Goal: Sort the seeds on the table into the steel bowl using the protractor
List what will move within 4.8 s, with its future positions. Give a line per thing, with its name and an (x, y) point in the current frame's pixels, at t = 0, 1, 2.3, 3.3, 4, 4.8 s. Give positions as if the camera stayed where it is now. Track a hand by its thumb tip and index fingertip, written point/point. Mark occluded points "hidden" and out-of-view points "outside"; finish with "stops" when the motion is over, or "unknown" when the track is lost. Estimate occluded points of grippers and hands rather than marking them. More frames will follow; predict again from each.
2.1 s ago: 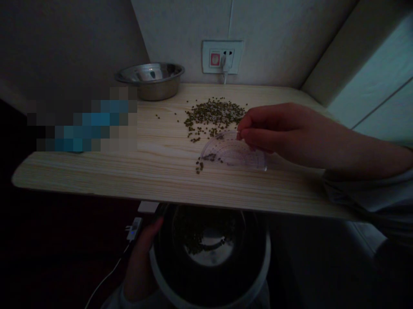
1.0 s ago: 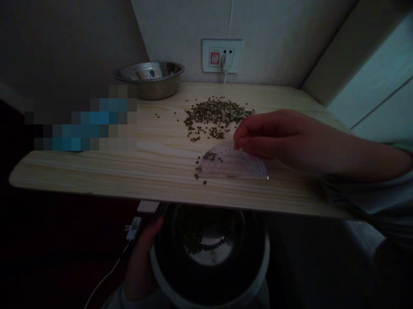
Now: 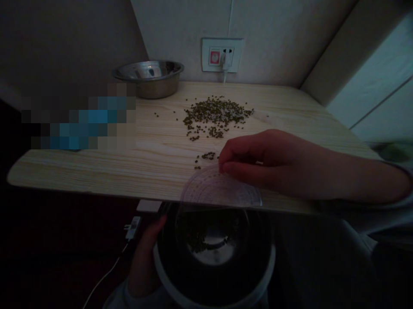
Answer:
clear plastic protractor: (221, 187) (237, 155) (230, 173) (236, 164) (230, 160) (212, 172)
large steel bowl: (214, 249) (215, 251) (215, 250) (211, 248) (211, 248) (193, 241)
left hand: (168, 223)/(164, 218) (175, 222)/(175, 217) (169, 222)/(170, 217) (171, 218)/(173, 214) (168, 219)/(171, 215) (151, 217)/(150, 214)
right hand: (230, 172)/(227, 179) (242, 140)/(245, 150) (235, 158)/(237, 166) (245, 154)/(250, 162) (238, 150)/(246, 157) (223, 161)/(227, 166)

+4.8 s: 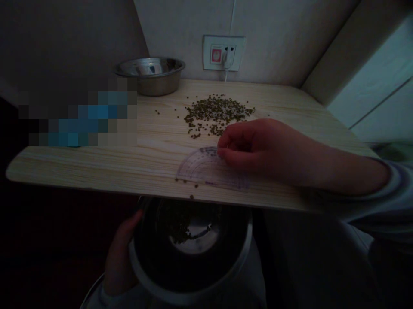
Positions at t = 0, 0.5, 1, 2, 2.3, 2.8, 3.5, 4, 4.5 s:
clear plastic protractor: (212, 168) (210, 181) (202, 169) (208, 148) (209, 146) (210, 142) (209, 139) (211, 119) (222, 127)
large steel bowl: (191, 238) (193, 236) (189, 236) (219, 259) (220, 260) (218, 262) (223, 265) (225, 269) (208, 249)
left hand: (149, 213)/(148, 210) (151, 210)/(147, 210) (138, 214)/(141, 209) (174, 219)/(176, 221) (179, 216)/(175, 219) (171, 224)/(168, 222) (176, 220)/(174, 220) (178, 221)/(177, 222) (171, 214)/(170, 214)
right hand: (223, 156)/(227, 162) (222, 169)/(222, 175) (214, 154)/(211, 161) (229, 129)/(224, 143) (229, 129)/(225, 141) (234, 124)/(228, 138) (232, 124)/(229, 135) (239, 124)/(235, 118) (242, 124)/(230, 114)

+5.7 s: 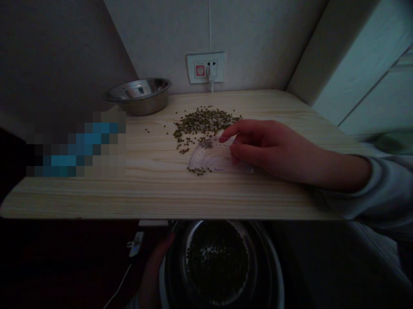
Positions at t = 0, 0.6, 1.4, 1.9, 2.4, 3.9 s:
clear plastic protractor: (219, 155) (215, 160) (208, 165) (203, 176) (220, 162) (205, 175)
large steel bowl: (221, 268) (220, 269) (206, 266) (206, 266) (205, 266) (202, 267)
small cluster of green seeds: (199, 171) (196, 176) (193, 185) (192, 186) (205, 172) (201, 169)
left hand: (176, 234)/(175, 232) (177, 233)/(177, 232) (157, 233)/(158, 230) (157, 233)/(158, 231) (157, 234)/(155, 226) (156, 236)/(160, 229)
right hand: (235, 150)/(221, 145) (231, 153)/(217, 147) (227, 161)/(209, 153) (225, 172)/(207, 165) (234, 158)/(225, 152) (223, 170)/(211, 164)

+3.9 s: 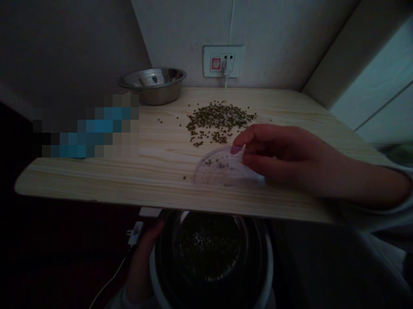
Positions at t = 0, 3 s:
right hand: (247, 164)/(234, 158) (257, 153)/(236, 148)

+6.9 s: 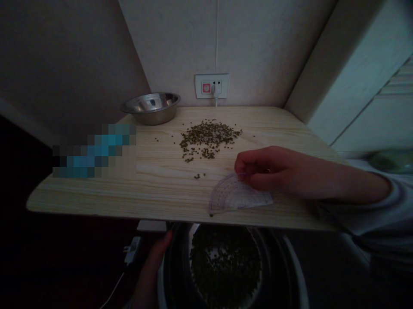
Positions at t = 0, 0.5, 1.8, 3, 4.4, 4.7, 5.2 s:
clear plastic protractor: (239, 193) (228, 188) (228, 182) (216, 176) (218, 184) (220, 189) (219, 205)
large steel bowl: (229, 273) (227, 273) (223, 274) (219, 271) (215, 272) stops
small cluster of green seeds: (199, 176) (199, 176) (199, 176) (193, 187) (190, 199) (191, 205) hidden
left hand: (170, 234)/(176, 234) (172, 232)/(174, 233) (172, 232)/(173, 233) (169, 231)/(172, 230) (162, 235)/(160, 235) (164, 233)/(165, 233) (166, 233)/(172, 232)
right hand: (250, 184)/(251, 188) (241, 186)/(238, 185) (240, 176)/(235, 178) (229, 170)/(219, 169) (230, 177)/(225, 178) (231, 181)/(224, 183) (231, 195)/(224, 198)

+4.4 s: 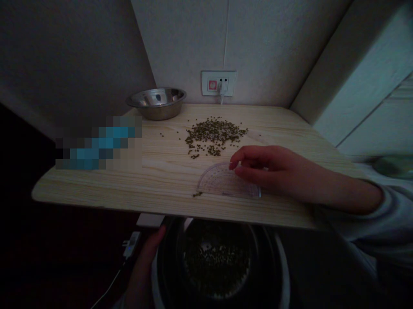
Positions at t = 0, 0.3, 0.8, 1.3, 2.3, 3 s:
clear plastic protractor: (227, 180) (229, 185) (229, 201) (226, 182) (227, 188) (207, 182)
left hand: (168, 228)/(165, 228) (170, 227)/(172, 227) (171, 227)/(177, 226) (164, 238)/(160, 229) (162, 233)/(164, 226) (159, 225)/(174, 215)
right hand: (240, 173)/(233, 175) (241, 177)/(233, 180) (242, 191)/(233, 194) (240, 177)/(231, 178) (240, 181)/(231, 181) (222, 178)/(216, 178)

